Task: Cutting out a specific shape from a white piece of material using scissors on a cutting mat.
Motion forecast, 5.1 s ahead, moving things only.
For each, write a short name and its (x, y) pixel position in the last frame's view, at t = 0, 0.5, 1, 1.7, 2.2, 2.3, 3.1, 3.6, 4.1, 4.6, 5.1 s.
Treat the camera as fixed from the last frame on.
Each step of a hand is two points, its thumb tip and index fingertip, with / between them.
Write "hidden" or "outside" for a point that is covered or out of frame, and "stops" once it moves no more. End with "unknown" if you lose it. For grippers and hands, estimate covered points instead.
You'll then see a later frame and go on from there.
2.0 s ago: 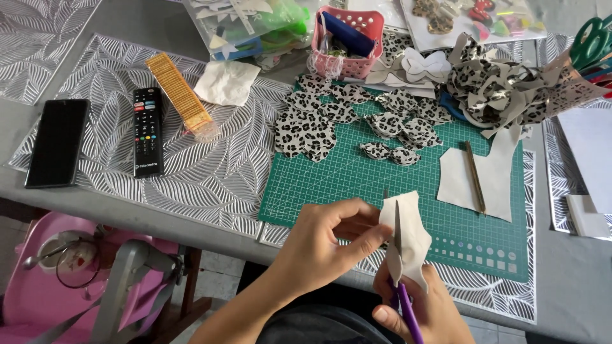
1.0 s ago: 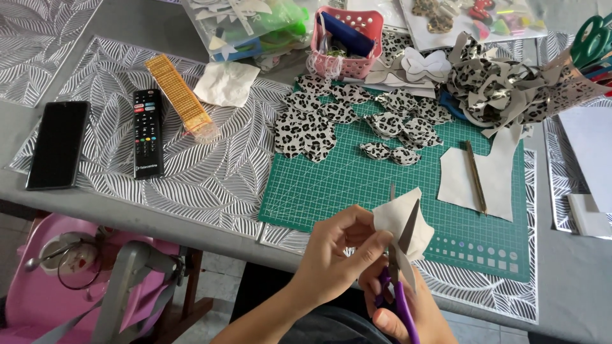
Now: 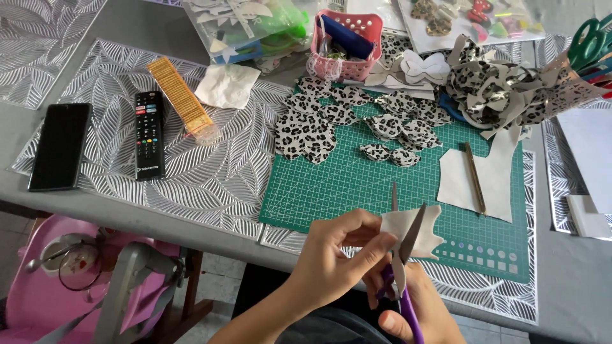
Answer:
purple-handled scissors: (399, 274) (398, 274) (402, 275) (403, 272) (404, 275) (403, 274) (398, 270) (385, 235) (445, 185) (407, 165) (479, 194)
white-backed fabric piece: (410, 232) (411, 233) (415, 239) (414, 245) (415, 249) (415, 249) (409, 241) (374, 216) (374, 216) (374, 216) (390, 207)
small leopard-print fabric cutout: hidden hidden hidden hidden hidden hidden hidden (368, 207) (381, 182) (385, 167) (389, 155)
left hand: (394, 243)/(390, 244) (388, 243)/(389, 238) (392, 248)/(391, 243) (389, 247)/(388, 248) (394, 252)/(392, 255) (395, 253)/(391, 256) (388, 243)/(389, 243) (365, 206)/(369, 206) (374, 183)/(375, 159) (371, 154)/(376, 158) (386, 229)/(374, 198)
right hand: (382, 318)/(370, 300) (380, 315)/(391, 308) (392, 323)/(380, 302) (388, 319)/(401, 311) (399, 327)/(398, 311) (392, 324)/(400, 311) (378, 314)/(393, 307) (357, 263)/(370, 266) (400, 200)/(415, 193) (413, 160)/(409, 152) (447, 209)/(451, 199)

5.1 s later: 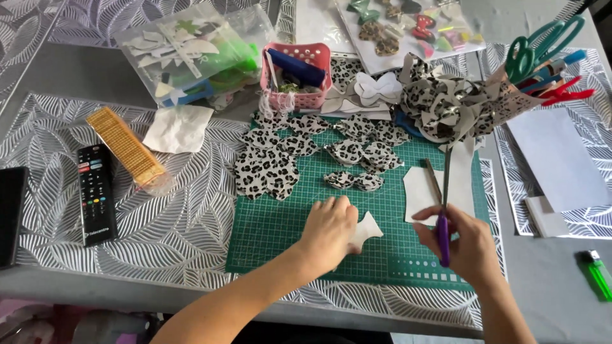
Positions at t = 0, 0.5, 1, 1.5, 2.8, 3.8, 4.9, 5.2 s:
purple-handled scissors: (444, 214) (388, 221) (399, 268) (399, 284) (366, 319) (371, 322) stops
white-backed fabric piece: (362, 232) (359, 252) (326, 261) (329, 261) (336, 256) (339, 266) stops
left hand: (362, 254)/(345, 225) (351, 243)/(360, 201) (341, 282)/(339, 272) (336, 281)/(332, 268) (347, 290)/(340, 283) (353, 293)/(358, 273) (351, 296)/(336, 288) (353, 298)/(347, 250)
right hand: (416, 232)/(419, 221) (373, 253)/(390, 246) (353, 283)/(377, 286) (370, 306)/(384, 307) outside/(356, 343) outside outside outside

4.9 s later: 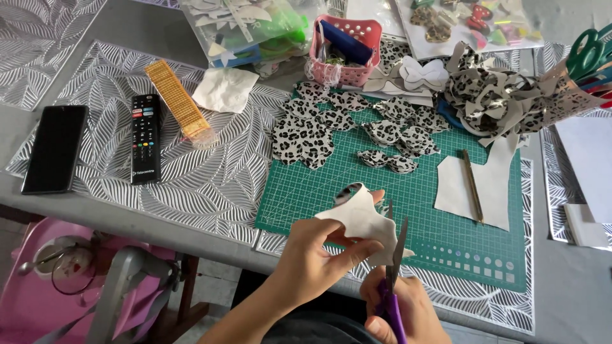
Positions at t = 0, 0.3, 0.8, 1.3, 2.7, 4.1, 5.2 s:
white-backed fabric piece: (365, 221) (368, 221) (367, 220) (369, 220) (372, 233) (377, 239) (374, 245)
left hand: (379, 248)/(363, 243) (380, 251)/(380, 207) (376, 252)/(347, 249) (372, 251)/(341, 239) (369, 266)/(395, 200) (375, 274)/(403, 218) (370, 261)/(395, 209)
right hand: (367, 324)/(372, 307) (378, 328)/(370, 305) (372, 327)/(381, 314) (375, 329)/(387, 322) (384, 335)/(399, 324) (386, 335)/(407, 323) (369, 326)/(380, 319)

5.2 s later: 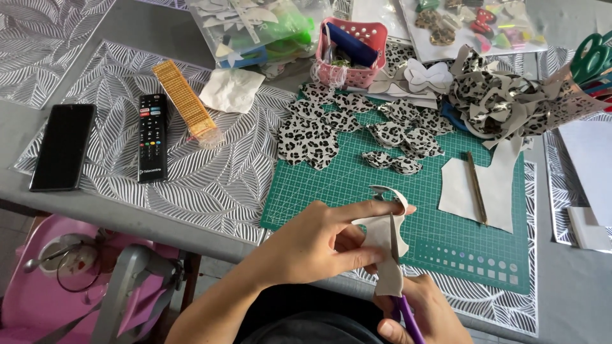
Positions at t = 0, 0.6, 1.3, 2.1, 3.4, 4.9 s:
left hand: (380, 260)/(405, 209) (378, 248)/(397, 199) (384, 247)/(390, 250) (386, 244)/(404, 245) (388, 248)/(389, 258) (384, 254)/(388, 256)
right hand: (378, 324)/(387, 318) (376, 325)/(388, 321) (381, 317)/(388, 223) (367, 322)/(372, 310) (374, 327)/(378, 310) (378, 328)/(398, 322)

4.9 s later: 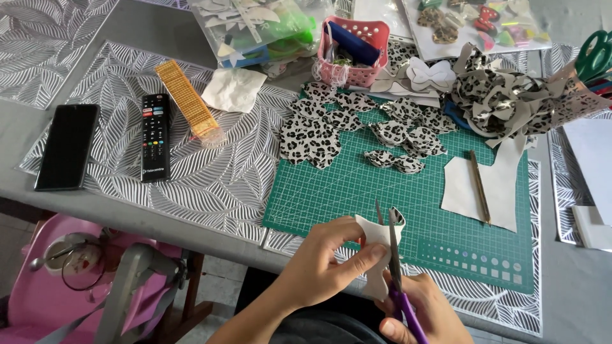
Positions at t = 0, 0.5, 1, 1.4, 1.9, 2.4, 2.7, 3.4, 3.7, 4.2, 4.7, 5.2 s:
purple-handled scissors: (396, 281) (395, 280) (397, 281) (398, 280) (397, 279) (396, 278) (396, 278) (402, 271) (403, 270) (409, 269) (405, 263) (409, 267)
white-backed fabric piece: (380, 244) (383, 247) (382, 247) (385, 249) (387, 260) (385, 262) (385, 262) (379, 236) (380, 236) (379, 237) (374, 209) (377, 191)
left hand: (383, 251)/(387, 253) (385, 255)/(372, 267) (383, 257)/(382, 261) (382, 249)/(378, 254) (386, 243)/(379, 258) (385, 243)/(381, 257) (387, 246)/(383, 256) (379, 237)/(376, 234) (380, 235)/(375, 235) (342, 227)/(379, 226) (397, 232)/(400, 213) (387, 216)/(379, 214)
right hand: (378, 325)/(397, 319) (386, 329)/(382, 320) (382, 327)/(398, 319) (382, 325)/(396, 318) (378, 322)/(382, 319) (372, 317)/(379, 312) (370, 311)/(384, 313) (389, 315)/(395, 304) (388, 314)/(401, 306) (391, 311)/(401, 306) (371, 285)/(391, 287) (394, 310)/(405, 300)

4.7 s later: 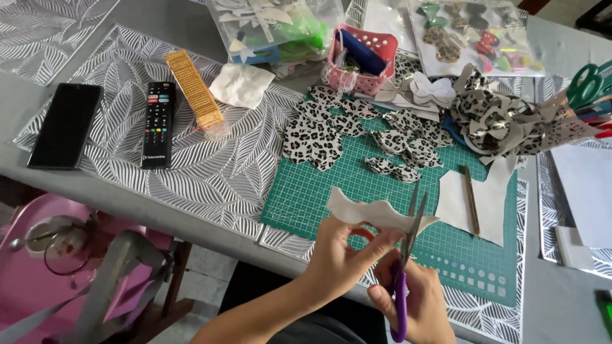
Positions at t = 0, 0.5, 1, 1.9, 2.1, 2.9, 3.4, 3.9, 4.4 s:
white-backed fabric piece: (377, 214) (382, 196) (383, 192) (391, 199) (391, 198) (389, 203) (387, 210) (388, 209) (392, 214)
left hand: (398, 237)/(402, 220) (391, 221)/(381, 219) (388, 210)/(369, 212) (394, 230)/(384, 230) (395, 231)/(385, 230) (398, 235)/(390, 234) (396, 239)/(387, 240) (395, 242)/(384, 241) (394, 239)/(379, 236)
right hand: (367, 288)/(385, 293) (391, 313)/(399, 305) (393, 315)/(404, 308) (384, 305)/(393, 293) (385, 306)/(393, 294) (386, 305)/(396, 297) (382, 303)/(382, 295) (381, 307)/(388, 303) (385, 310)/(381, 298)

